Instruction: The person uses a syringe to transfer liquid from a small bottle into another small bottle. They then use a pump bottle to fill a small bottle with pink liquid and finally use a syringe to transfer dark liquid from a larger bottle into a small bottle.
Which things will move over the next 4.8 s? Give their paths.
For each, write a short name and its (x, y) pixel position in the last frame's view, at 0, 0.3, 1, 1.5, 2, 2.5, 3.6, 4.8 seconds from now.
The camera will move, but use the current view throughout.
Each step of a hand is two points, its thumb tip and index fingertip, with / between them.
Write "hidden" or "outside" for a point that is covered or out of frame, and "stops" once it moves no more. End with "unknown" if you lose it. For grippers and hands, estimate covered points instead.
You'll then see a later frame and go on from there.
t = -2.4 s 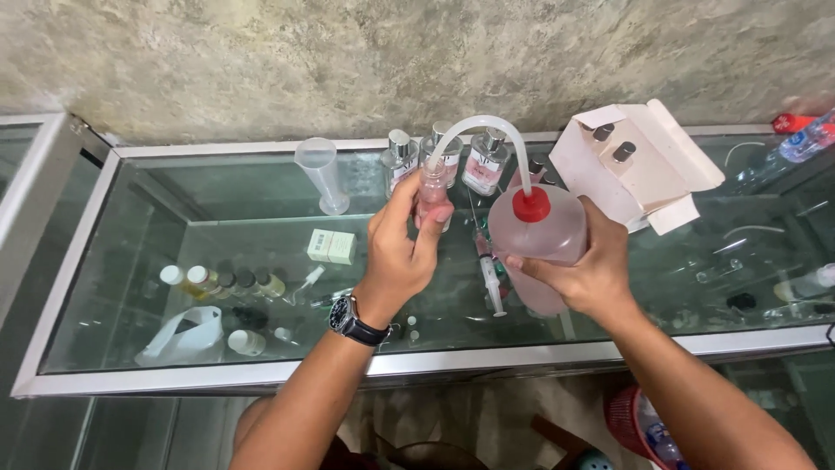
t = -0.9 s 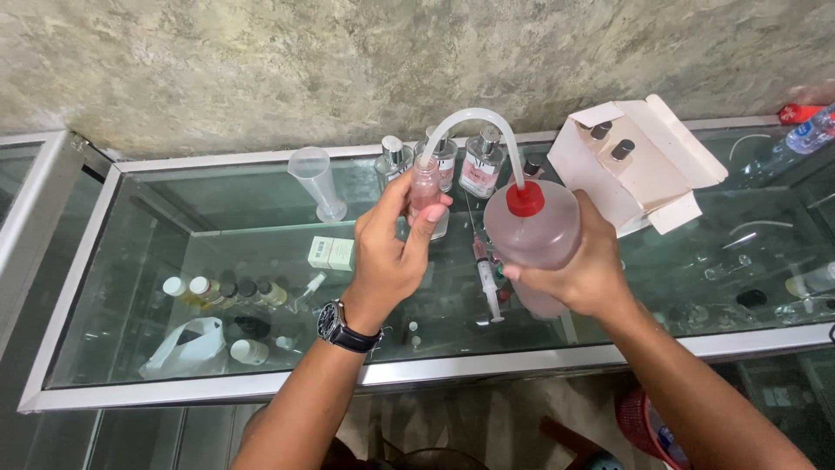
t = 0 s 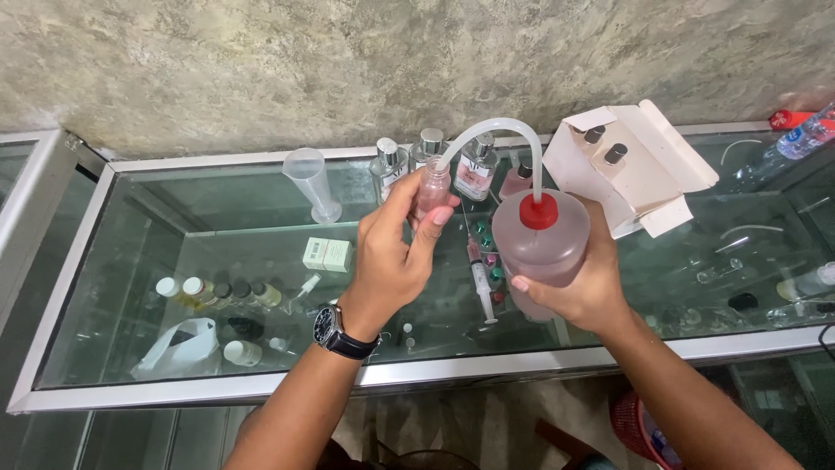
right hand: (511, 279)/(557, 197) (507, 282)/(552, 197) (504, 271)/(543, 219) (500, 265)/(538, 218) (506, 267)/(538, 219) (506, 267)/(539, 219) (529, 288)/(527, 210) (549, 278)/(514, 230)

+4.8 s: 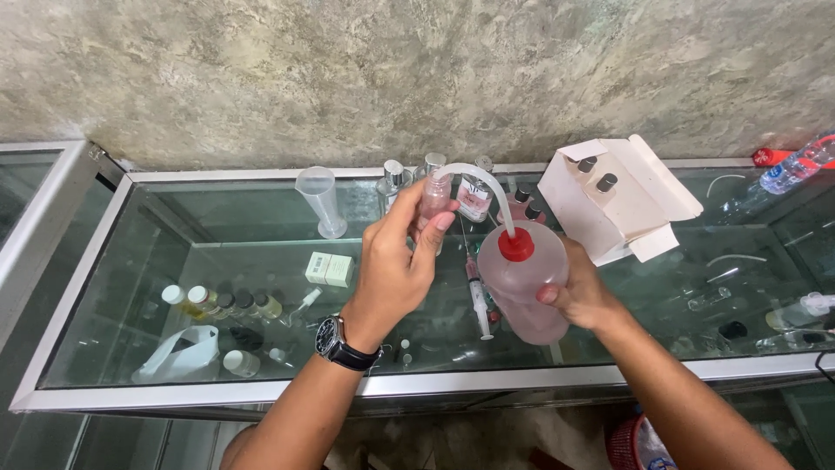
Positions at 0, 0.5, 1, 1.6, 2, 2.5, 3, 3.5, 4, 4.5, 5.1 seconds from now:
plastic squeeze bottle with red cap and curved spout: (524, 281) (529, 276) (536, 277) (539, 275) stops
small clear glass vial: (436, 197) (435, 205) (444, 208) (448, 206) (453, 204) (455, 208) (450, 207) (449, 210) (452, 208) stops
left hand: (451, 212)/(447, 179) (448, 217)/(445, 190) (455, 220)/(452, 186) (458, 219)/(454, 187) (465, 221)/(462, 186) (469, 224)/(468, 189) (463, 226)/(460, 190) (460, 225)/(459, 190) (461, 220)/(462, 190) stops
right hand: (541, 293)/(510, 249) (555, 290)/(512, 242) (567, 290)/(523, 237) (570, 284)/(523, 242) (572, 285)/(523, 244) (574, 282)/(531, 244) (566, 286)/(527, 251) (571, 280)/(540, 232) (569, 285)/(529, 242) (592, 275)/(544, 231) (589, 284)/(549, 220)

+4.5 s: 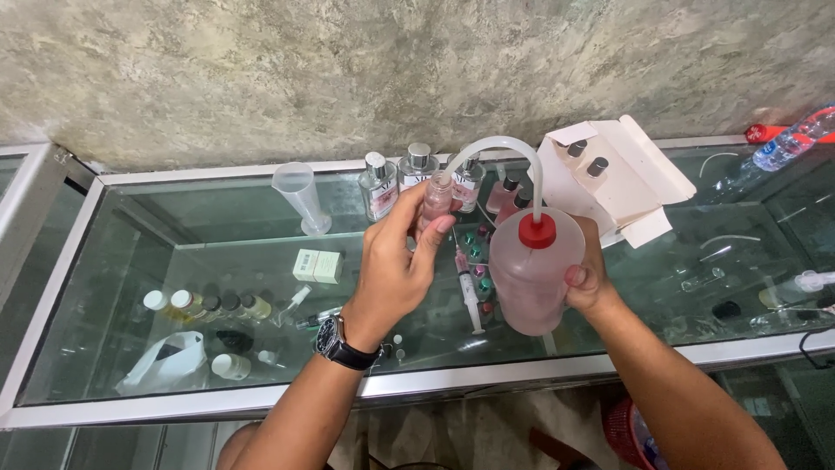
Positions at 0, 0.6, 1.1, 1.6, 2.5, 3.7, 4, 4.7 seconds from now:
plastic squeeze bottle with red cap and curved spout: (535, 269) (536, 268) (543, 270) (572, 280) (576, 281) (587, 285) (648, 231) (581, 189)
small clear glass vial: (437, 201) (439, 200) (455, 205) (420, 237) (419, 251) (428, 258) (432, 260) (434, 265)
left hand: (447, 215)/(446, 184) (448, 215)/(449, 182) (467, 226)/(468, 192) (429, 250)/(423, 237) (431, 260)/(422, 247) (436, 269)/(429, 253) (439, 272)/(429, 253) (440, 276)/(435, 254)
right hand: (584, 265)/(534, 220) (581, 273)/(539, 208) (589, 277)/(526, 229) (591, 309)/(572, 235) (550, 301)/(613, 252) (561, 310)/(627, 254) (626, 247)/(708, 197) (546, 197)/(618, 153)

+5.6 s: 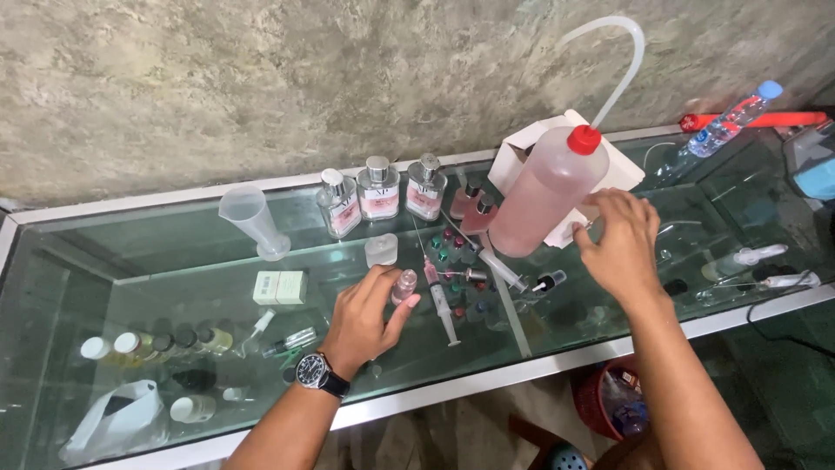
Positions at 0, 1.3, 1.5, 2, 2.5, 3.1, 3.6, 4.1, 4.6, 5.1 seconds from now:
clear bottle of dark red liquid: hidden hidden hidden hidden hidden (548, 264) (515, 275) (514, 272) (496, 296) (496, 295)
black screw cap: hidden hidden hidden hidden hidden (545, 224) (508, 237) (534, 251) (510, 281) (509, 281)
right hand: (576, 229)/(583, 204) (556, 250)/(578, 209) (581, 261)/(584, 239) unknown

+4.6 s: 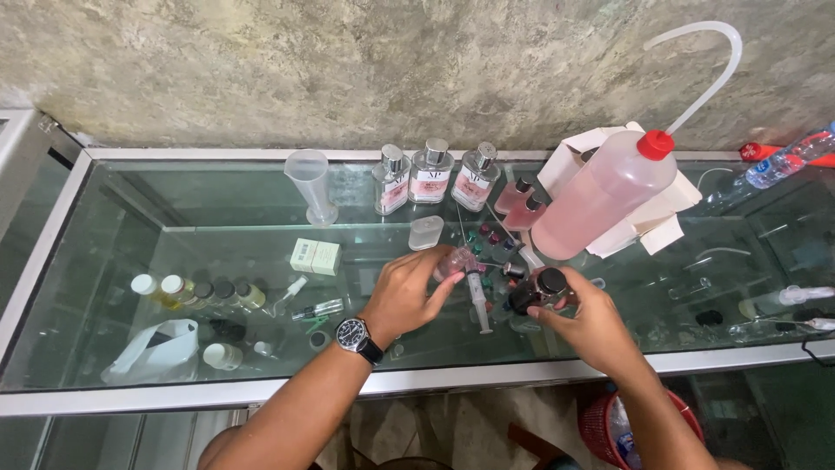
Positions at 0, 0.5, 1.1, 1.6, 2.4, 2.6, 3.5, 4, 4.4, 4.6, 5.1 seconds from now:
clear bottle of dark red liquid: (535, 294) (538, 291) (552, 294) (543, 297) (476, 306) (474, 308) (432, 254) (429, 250) (430, 251) (432, 251) (441, 253)
black screw cap: (552, 281) (554, 279) (571, 283) (573, 290) (515, 299) (509, 301) (511, 293) (521, 299) (523, 297) stops
plastic syringe with red-stained tip: (478, 294) (478, 294) (478, 294) (478, 294) (478, 294) (478, 294) (478, 294) (478, 294) (478, 294) (488, 289) (649, 265)
left hand: (456, 275)/(453, 249) (457, 282)/(461, 259) (450, 277)/(444, 257) (485, 320)/(459, 285) (483, 328)/(464, 296) (485, 332)/(465, 298) (449, 274)/(429, 242) (447, 265)/(430, 237) (449, 265)/(432, 240) (449, 266)/(433, 241) (456, 267)/(436, 240)
right hand: (536, 316)/(541, 279) (539, 300)/(549, 264) (557, 301)/(562, 272) (555, 305)/(563, 281) (504, 311)/(509, 286) (511, 316)/(500, 289) (511, 308)/(509, 284) (524, 313)/(529, 294) (516, 317)/(478, 299) (510, 315)/(476, 303) (632, 275)/(656, 255)

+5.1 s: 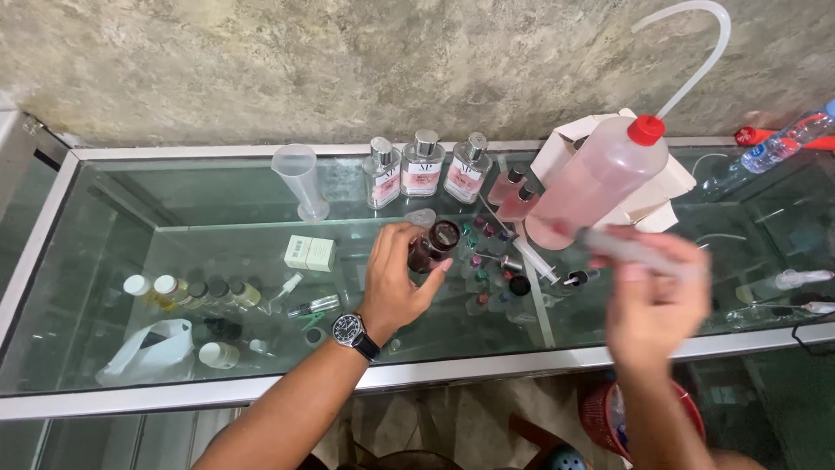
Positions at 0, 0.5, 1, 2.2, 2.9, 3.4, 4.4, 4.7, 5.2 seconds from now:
clear bottle of dark red liquid: (432, 247) (441, 249) (443, 253) (449, 261) (452, 262) (451, 258) (404, 236) stops
plastic syringe with red-stained tip: (633, 251) (683, 264) (673, 264) (617, 270) (607, 267) (697, 265) (690, 240) (615, 246) (555, 234)
left hand: (447, 260)/(427, 233) (441, 264)/(429, 236) (443, 266)/(430, 237) (448, 272)/(438, 242) (451, 272)/(440, 242) (448, 271)/(437, 241) (427, 249)/(405, 225) stops
right hand: (623, 263)/(647, 243) (715, 283)/(711, 256) (705, 287)/(698, 254) (627, 286)/(631, 263) (620, 294)/(624, 262) (721, 282)/(714, 254) (696, 251)/(690, 235) (625, 249)/(627, 232) (573, 224)/(578, 210)

